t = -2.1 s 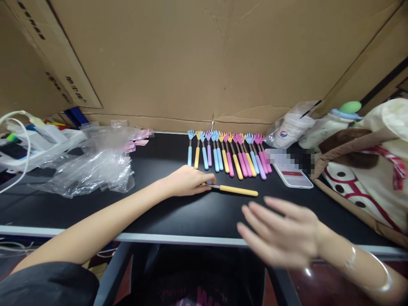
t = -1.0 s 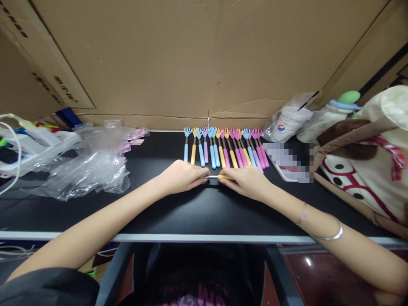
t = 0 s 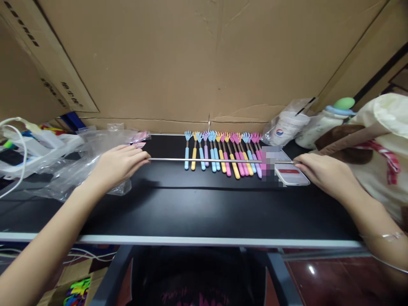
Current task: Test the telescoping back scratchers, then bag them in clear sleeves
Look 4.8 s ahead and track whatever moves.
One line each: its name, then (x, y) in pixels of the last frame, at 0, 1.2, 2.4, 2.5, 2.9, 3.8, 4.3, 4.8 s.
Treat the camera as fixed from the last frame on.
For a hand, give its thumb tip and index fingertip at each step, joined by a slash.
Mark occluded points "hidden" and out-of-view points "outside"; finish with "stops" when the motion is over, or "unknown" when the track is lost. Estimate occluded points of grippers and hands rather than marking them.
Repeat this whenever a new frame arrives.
yellow telescoping back scratcher: (224, 161) (225, 160) (225, 163) (226, 162) (225, 163) (227, 179) (227, 179) (229, 161)
left hand: (148, 162)/(146, 162) (147, 158)/(143, 160) (146, 159)/(139, 159) (143, 160)/(139, 159) (140, 157)/(134, 157) (200, 177)/(189, 180) (209, 181)/(199, 183) (170, 158)/(163, 161)

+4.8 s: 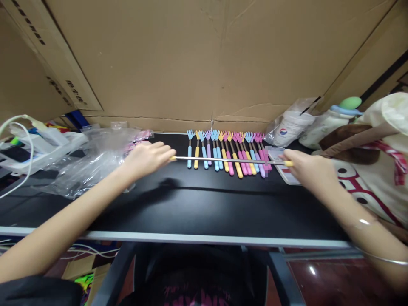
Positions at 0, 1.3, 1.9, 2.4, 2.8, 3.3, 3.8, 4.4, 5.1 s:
yellow telescoping back scratcher: (232, 160) (232, 173) (236, 176) (232, 171) (235, 159) (235, 161) stops
left hand: (173, 156)/(166, 160) (205, 172)/(194, 173) (217, 178)/(206, 180) (207, 170)/(196, 172) (156, 154)/(148, 156) (156, 158)/(150, 161) (155, 159)/(150, 160) (155, 158)/(157, 156) (157, 161)/(154, 159)
right hand: (284, 161)/(286, 163) (251, 167)/(250, 168) (235, 168)/(239, 171) (248, 163)/(252, 166) (307, 156)/(316, 162) (303, 160)/(314, 165) (302, 161)/(316, 167) (304, 162)/(310, 160) (305, 161)/(312, 159)

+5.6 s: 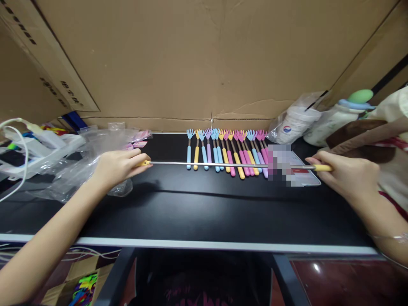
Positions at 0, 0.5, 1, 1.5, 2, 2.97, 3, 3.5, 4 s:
yellow telescoping back scratcher: (235, 165) (233, 179) (229, 177) (228, 178) (229, 184) (233, 160) (236, 157) (236, 161) (233, 155)
left hand: (150, 162)/(145, 162) (217, 180)/(207, 179) (215, 179)/(207, 178) (213, 178)/(206, 175) (215, 185)/(209, 186) (181, 161)/(176, 160) (175, 159)/(170, 159) (148, 157)/(143, 157) (137, 151)/(133, 150)
right hand: (307, 161)/(316, 163) (239, 175)/(239, 176) (234, 174)/(234, 173) (227, 179)/(232, 177) (226, 183)/(230, 186) (272, 159)/(280, 164) (281, 157)/(290, 162) (312, 166)/(320, 167) (322, 158)/(326, 161)

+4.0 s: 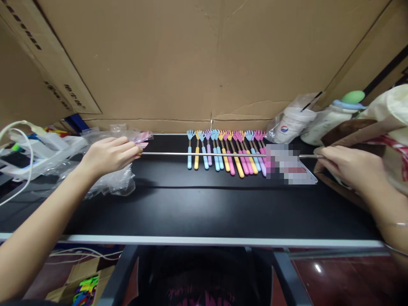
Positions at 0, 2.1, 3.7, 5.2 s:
yellow telescoping back scratcher: (232, 155) (232, 164) (230, 164) (236, 163)
right hand: (318, 157)/(322, 160) (312, 163)/(310, 162) (316, 163)/(315, 162) (319, 159)/(328, 161)

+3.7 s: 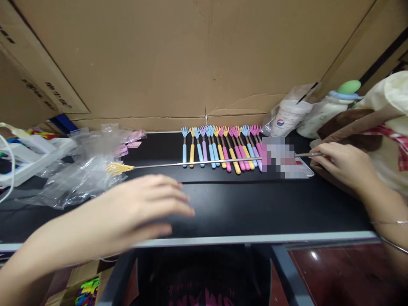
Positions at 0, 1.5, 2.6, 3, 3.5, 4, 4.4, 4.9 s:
yellow telescoping back scratcher: (227, 161) (232, 159) (231, 158) (231, 158) (225, 153) (220, 166) (221, 157) (220, 154)
left hand: (152, 236)/(168, 220) (138, 159)/(136, 161) (136, 155)/(133, 153) (137, 158)/(135, 156) (139, 146)/(137, 149) (184, 166)/(182, 168) (181, 156)/(180, 157) (176, 157)/(170, 158)
right hand: (313, 156)/(312, 155) (316, 152)/(325, 153) (317, 149)/(324, 151) (317, 147)/(324, 152) (301, 148)/(308, 155) (250, 157)/(250, 158) (250, 155)/(253, 154) (263, 153)/(260, 151)

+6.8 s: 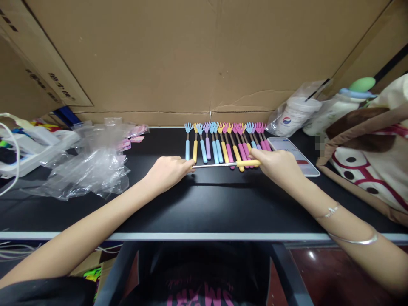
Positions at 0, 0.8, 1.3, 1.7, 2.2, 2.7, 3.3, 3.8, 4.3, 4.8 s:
yellow telescoping back scratcher: (224, 164) (224, 167) (223, 162) (223, 162) (222, 165) (222, 163) (223, 161) (223, 167) (229, 176) (229, 151)
left hand: (190, 169)/(185, 168) (202, 171)/(197, 162) (193, 153)/(193, 154) (198, 160)/(199, 160) (201, 163)/(201, 162) (201, 162)/(201, 160) (199, 162)/(199, 158) (205, 168)/(199, 165) (212, 178)/(206, 176) (144, 147)/(141, 149)
right hand: (258, 156)/(253, 158) (245, 166)/(243, 166) (242, 166)/(242, 162) (244, 166)/(244, 164) (239, 169)/(238, 168) (239, 168)/(238, 166) (243, 165)/(243, 162) (235, 170)/(239, 165) (221, 177)/(227, 176) (307, 153)/(317, 158)

